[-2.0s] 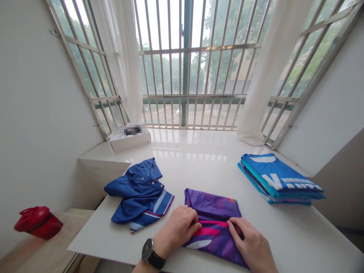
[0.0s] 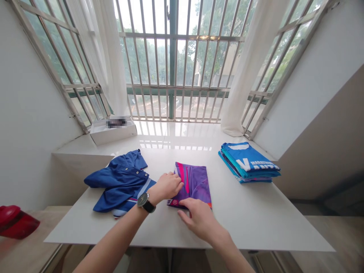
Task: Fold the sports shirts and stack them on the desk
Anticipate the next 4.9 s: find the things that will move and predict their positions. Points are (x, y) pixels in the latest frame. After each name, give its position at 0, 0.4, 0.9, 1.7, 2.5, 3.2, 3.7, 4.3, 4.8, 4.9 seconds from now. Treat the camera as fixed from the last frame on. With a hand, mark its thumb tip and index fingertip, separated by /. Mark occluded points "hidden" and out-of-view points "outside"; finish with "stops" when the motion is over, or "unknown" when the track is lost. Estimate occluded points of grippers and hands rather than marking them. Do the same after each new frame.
purple and pink sports shirt: (191, 184) (190, 186) (183, 185) (184, 180) (186, 181) (186, 182) (185, 182) (182, 180) (194, 187) (194, 186)
left hand: (183, 184)/(179, 189) (188, 186)/(189, 173) (179, 180)/(181, 177) (197, 198)/(195, 181) (191, 188)/(191, 181) (190, 190)/(188, 175) (190, 191)/(187, 176) (181, 183)/(180, 173) (196, 200)/(196, 183) (196, 199)/(196, 182)
right hand: (183, 209)/(180, 209) (198, 167)/(196, 167) (195, 177)/(196, 179) (193, 173)/(191, 176) (194, 172)/(194, 172) (195, 175)/(198, 179) (187, 180)/(187, 170) (198, 167)/(196, 167) (199, 173)/(194, 173) (196, 177)/(191, 176)

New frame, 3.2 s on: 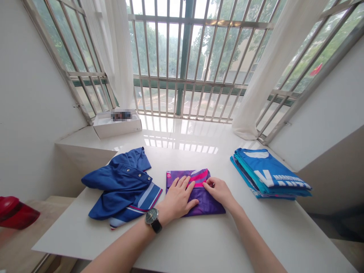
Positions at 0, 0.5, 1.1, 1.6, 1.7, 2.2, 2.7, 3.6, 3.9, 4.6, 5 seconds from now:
purple and pink sports shirt: (194, 190) (192, 191) (189, 189) (203, 198) (204, 198) (203, 198) (203, 199) (202, 205) (202, 197) stops
left hand: (199, 201)/(196, 183) (199, 203)/(195, 184) (189, 192)/(187, 180) (205, 216)/(206, 195) (206, 216)/(206, 193) (208, 218)/(205, 193) (196, 213)/(196, 191) (192, 196)/(192, 188) (194, 189)/(191, 185) (191, 192)/(190, 188) (185, 189)/(185, 191)
right hand: (205, 183)/(208, 189) (195, 188)/(194, 176) (209, 175)/(206, 175) (210, 183)/(203, 181) (205, 186)/(200, 184) (204, 178)/(203, 176) (206, 183)/(208, 182) (204, 190)/(214, 198) (205, 185)/(215, 191) (206, 181)/(208, 187) (206, 180)/(211, 187)

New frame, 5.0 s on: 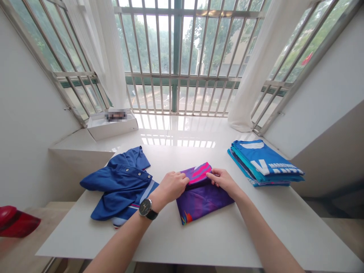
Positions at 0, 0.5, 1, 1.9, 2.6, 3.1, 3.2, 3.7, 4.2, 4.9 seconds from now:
left hand: (185, 184)/(185, 186) (189, 189)/(186, 190) (186, 194)/(185, 191) (182, 182)/(179, 184) (174, 188)/(179, 186) (177, 190)/(176, 190) (177, 189)/(176, 190) (184, 185)/(180, 185) (182, 179)/(179, 180) (182, 186)/(181, 183)
right hand: (205, 173)/(210, 179) (207, 177)/(209, 178) (208, 178)/(211, 178) (201, 184)/(203, 185) (203, 182)/(207, 183) (200, 186)/(205, 185) (200, 186)/(205, 185) (200, 185)/(205, 185) (199, 181)/(205, 182) (201, 180)/(206, 183)

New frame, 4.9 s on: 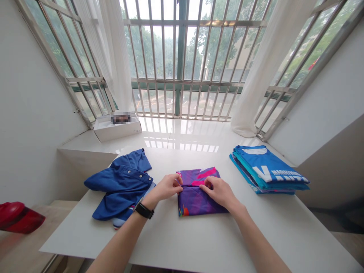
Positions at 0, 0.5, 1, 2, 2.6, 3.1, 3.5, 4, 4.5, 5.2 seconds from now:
left hand: (182, 190)/(181, 187) (176, 182)/(175, 184) (182, 181)/(182, 177) (185, 192)/(184, 185) (184, 194)/(182, 186) (184, 193)/(183, 188) (184, 193)/(183, 189) (183, 193)/(182, 190) (178, 182)/(177, 187) (180, 192)/(177, 189)

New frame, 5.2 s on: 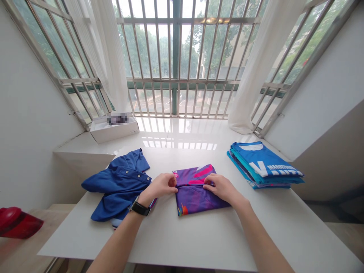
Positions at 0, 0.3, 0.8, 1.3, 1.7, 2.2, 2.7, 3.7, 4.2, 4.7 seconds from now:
purple and pink sports shirt: (199, 187) (199, 187) (200, 187) (200, 187) (196, 186) (196, 187) (196, 187) (193, 187) (195, 195) (194, 193)
left hand: (178, 190)/(175, 187) (188, 188)/(191, 186) (189, 187)/(190, 189) (187, 188)/(190, 188) (184, 188)/(186, 189) (184, 187)/(187, 188) (184, 187)/(187, 187) (181, 188)/(183, 188) (192, 205)/(192, 202) (179, 193)/(186, 195)
right hand: (204, 185)/(205, 186) (204, 185)/(205, 186) (209, 178)/(208, 181) (210, 181)/(208, 186) (211, 176)/(212, 179) (204, 177)/(204, 177) (205, 177)/(205, 178) (209, 175)/(212, 176) (203, 178)/(203, 178) (201, 182)/(204, 185)

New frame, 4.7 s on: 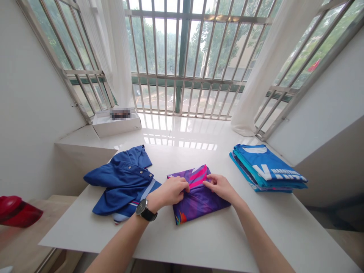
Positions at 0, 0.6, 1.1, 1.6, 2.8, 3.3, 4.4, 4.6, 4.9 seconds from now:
purple and pink sports shirt: (197, 193) (197, 193) (196, 193) (196, 193) (195, 192) (190, 192) (193, 197) (196, 203) (194, 197)
left hand: (181, 192)/(188, 194) (189, 188)/(189, 187) (187, 187)/(190, 190) (187, 188)/(190, 191) (188, 188)/(191, 189) (186, 187)/(187, 189) (202, 205)/(199, 201) (201, 209)/(195, 208) (197, 199)/(198, 198)
right hand: (203, 182)/(206, 185) (204, 181)/(207, 183) (205, 183)/(206, 185) (205, 178)/(208, 183) (204, 184)/(202, 187) (204, 182)/(201, 184) (209, 179)/(207, 180) (206, 182)/(207, 187) (204, 186)/(210, 191)

